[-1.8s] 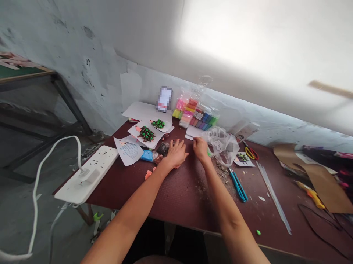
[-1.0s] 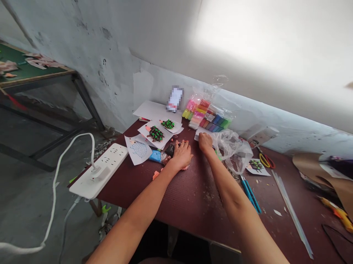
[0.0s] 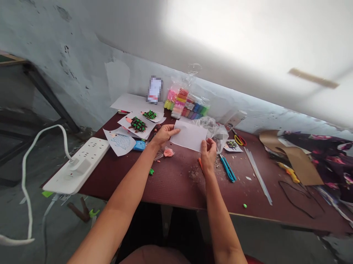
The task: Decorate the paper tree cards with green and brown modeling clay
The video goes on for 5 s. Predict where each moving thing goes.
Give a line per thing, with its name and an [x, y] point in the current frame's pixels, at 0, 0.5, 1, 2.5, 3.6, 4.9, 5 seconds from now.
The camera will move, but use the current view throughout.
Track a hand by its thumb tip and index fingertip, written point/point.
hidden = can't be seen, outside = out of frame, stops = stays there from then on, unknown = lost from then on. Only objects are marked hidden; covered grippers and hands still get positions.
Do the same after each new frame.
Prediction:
white paper card: [189, 136] [196, 147] [185, 156] [180, 159] stops
orange marker: [200, 164] [200, 164] hidden [190, 158] [190, 158] [189, 152] [188, 153]
left hand: [184, 130]/[183, 131] [175, 149]/[177, 151] [175, 155]/[178, 151] [171, 143]/[175, 142] [170, 148]/[173, 144] [175, 165]/[174, 152] [174, 165]/[174, 151]
right hand: [204, 141]/[201, 140] [207, 149]/[206, 151] [195, 158]/[195, 157] [185, 156]/[187, 158] [185, 154]/[189, 156] [184, 148]/[185, 152] [182, 150]/[182, 154]

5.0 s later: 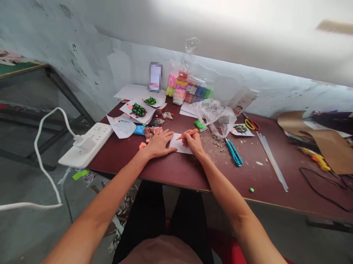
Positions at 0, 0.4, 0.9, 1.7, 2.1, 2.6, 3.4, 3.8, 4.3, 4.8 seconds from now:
left hand: [176, 149]/[175, 136] [176, 149]/[175, 135] [176, 149]/[175, 135] [176, 149]/[175, 135] [176, 149]/[176, 136] [176, 149]/[176, 136] [172, 144]/[175, 137] [169, 143]/[176, 138] [173, 147]/[176, 138] [173, 147]/[176, 138]

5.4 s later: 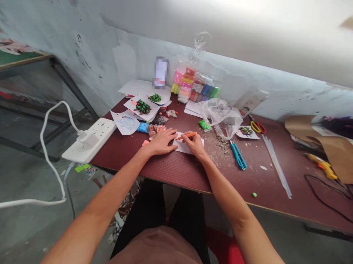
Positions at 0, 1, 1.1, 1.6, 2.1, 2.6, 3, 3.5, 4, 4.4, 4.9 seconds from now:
right hand: [181, 134]/[181, 139] [181, 134]/[181, 139] [181, 134]/[181, 139] [181, 134]/[180, 139] [181, 134]/[181, 138] [183, 135]/[182, 140] [184, 135]/[182, 140] [186, 135]/[185, 140] stops

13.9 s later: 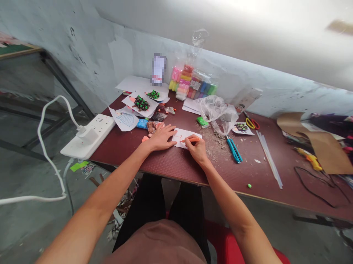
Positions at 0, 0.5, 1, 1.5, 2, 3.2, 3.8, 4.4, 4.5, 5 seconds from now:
orange marker: [190, 140] [190, 140] [191, 140] [196, 135] [195, 134] [194, 134] [198, 135] [203, 137] [204, 137] [206, 141]
right hand: [185, 137]/[184, 143] [184, 138]/[184, 143] [184, 138]/[184, 144] [191, 132]/[190, 136] [190, 131]/[190, 135] [188, 132]/[187, 135] [192, 133]/[192, 135] [198, 134]/[196, 138] [198, 135]/[197, 139] [202, 138]/[199, 142]

